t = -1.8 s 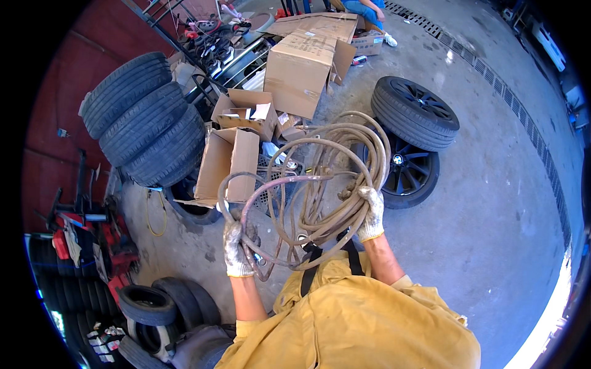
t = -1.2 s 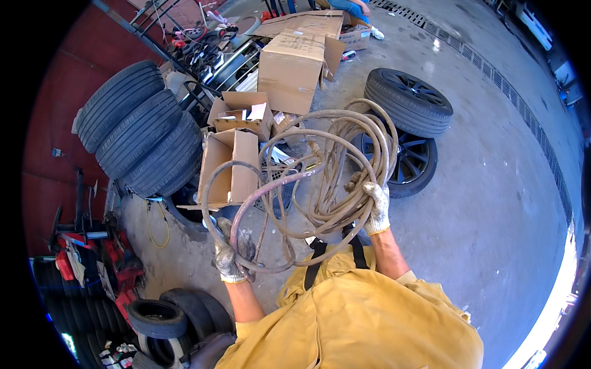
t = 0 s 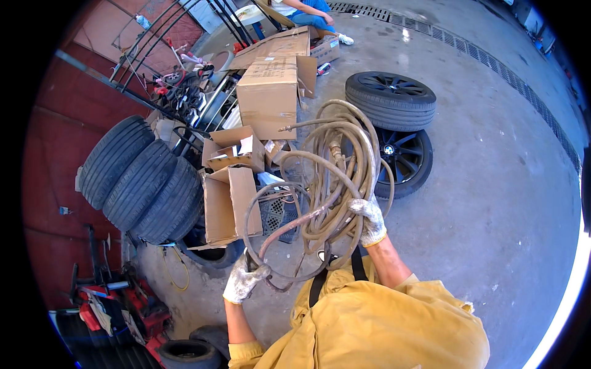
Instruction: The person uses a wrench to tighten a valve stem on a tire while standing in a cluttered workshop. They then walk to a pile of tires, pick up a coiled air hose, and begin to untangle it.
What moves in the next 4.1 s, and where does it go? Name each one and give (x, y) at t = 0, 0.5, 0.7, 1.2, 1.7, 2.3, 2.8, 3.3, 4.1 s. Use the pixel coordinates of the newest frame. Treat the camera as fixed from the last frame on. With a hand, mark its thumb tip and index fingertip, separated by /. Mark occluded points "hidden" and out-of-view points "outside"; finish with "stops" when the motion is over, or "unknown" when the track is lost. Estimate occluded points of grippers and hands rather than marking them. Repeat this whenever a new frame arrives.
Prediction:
coiled grey-brown air hose: (334, 180) (328, 181) (329, 183) (356, 188) (347, 189) (347, 190) (344, 197) (360, 188) (355, 195)
silver combination wrench: (249, 260) hidden hidden hidden (235, 261) (235, 258) (244, 259) (248, 255) (252, 258)
left hand: (269, 269)/(262, 256) (282, 227)/(268, 224) (315, 212)/(301, 199) (278, 250)/(276, 245) (238, 261)/(258, 263) (224, 258)/(251, 263) (217, 251)/(250, 265) (219, 245)/(247, 261) (221, 244)/(249, 264)
right hand: (352, 204)/(349, 181) (326, 223)/(325, 194) (325, 218)/(323, 195) (354, 196)/(351, 178) (363, 197)/(360, 183) (364, 199)/(363, 181) (368, 198)/(364, 182) (361, 202)/(361, 184) (361, 199)/(358, 185)

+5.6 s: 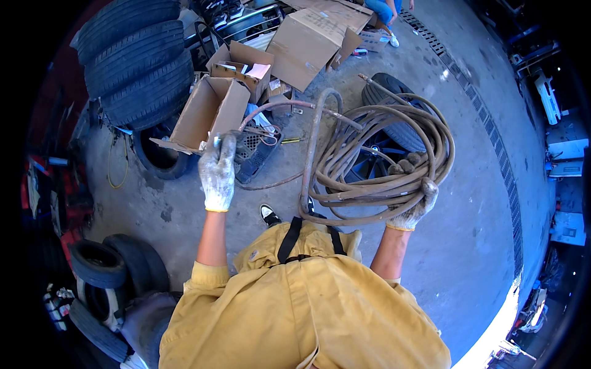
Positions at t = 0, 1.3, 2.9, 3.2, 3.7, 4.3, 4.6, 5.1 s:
coiled grey-brown air hose: (374, 161) (367, 168) (378, 153) (376, 153) (365, 157) (372, 170) (351, 180) (348, 173)
silver combination wrench: (216, 144) (138, 165) (307, 79) (309, 84) (289, 121) (251, 115) (137, 106) (104, 175)
left hand: (235, 141)/(234, 138) (130, 135)/(134, 126) (314, 94)/(317, 75) (318, 101)/(325, 87) (334, 137)/(335, 127) (286, 130)/(288, 113) (161, 117)/(151, 104) (136, 181)/(123, 168)
right hand: (429, 182)/(423, 154) (426, 188)/(419, 175) (395, 189)/(386, 152) (389, 184)/(381, 156) (372, 187)/(363, 157) (395, 154)/(389, 154) (387, 169)/(382, 167) (371, 156)/(367, 157)

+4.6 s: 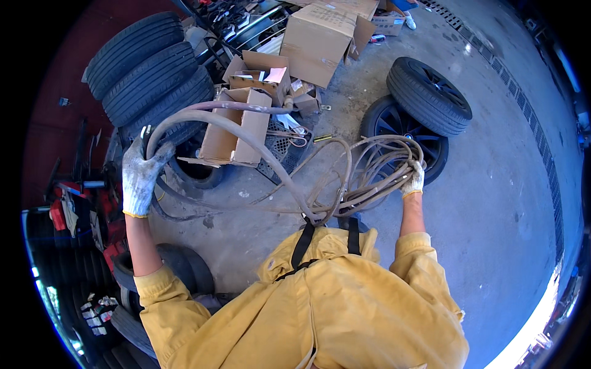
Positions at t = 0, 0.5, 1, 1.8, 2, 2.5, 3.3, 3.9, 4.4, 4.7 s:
coiled grey-brown air hose: (365, 177) (362, 170) (353, 139) (336, 159) (327, 163) (312, 160) (259, 219) (255, 225) (229, 254) (249, 223)
silver combination wrench: (147, 138) (130, 196) (182, 136) (136, 248) (114, 346) (160, 314) (212, 273) (216, 278) (223, 264) (227, 260)
left hand: (168, 144)/(160, 134) (156, 198)/(146, 188) (221, 151)/(199, 127) (60, 242)/(62, 201) (91, 355)/(83, 346) (153, 314)/(161, 311) (191, 272)/(198, 265) (222, 284)/(233, 276) (258, 258)/(247, 242) (263, 251)/(251, 241)
right hand: (412, 159)/(408, 158) (396, 147)/(391, 149) (382, 107)/(379, 113) (280, 207)/(277, 199) (303, 142)/(302, 139) (348, 92)/(356, 99) (379, 112)/(382, 100) (230, 141)/(207, 159) (191, 259)/(182, 240) (198, 273)/(200, 267)

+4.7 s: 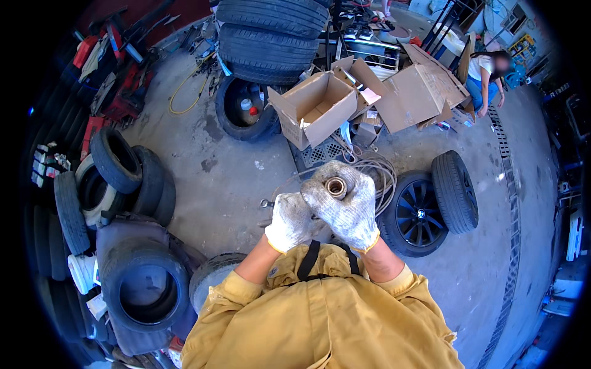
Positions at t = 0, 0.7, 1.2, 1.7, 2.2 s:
coiled grey-brown air hose: (369, 183) (375, 182) (361, 185) (368, 187) (351, 171)
silver combination wrench: (279, 205) (302, 208) (323, 193) (324, 184) (301, 169)
left hand: (328, 218)/(320, 203) (324, 205)/(313, 186) (346, 187)/(342, 175) (349, 185)/(341, 177) (320, 150)/(318, 147)
right hand: (305, 192)/(311, 187) (339, 174)/(332, 168) (366, 112)/(365, 99) (406, 154)/(405, 141) (374, 166)/(373, 165)

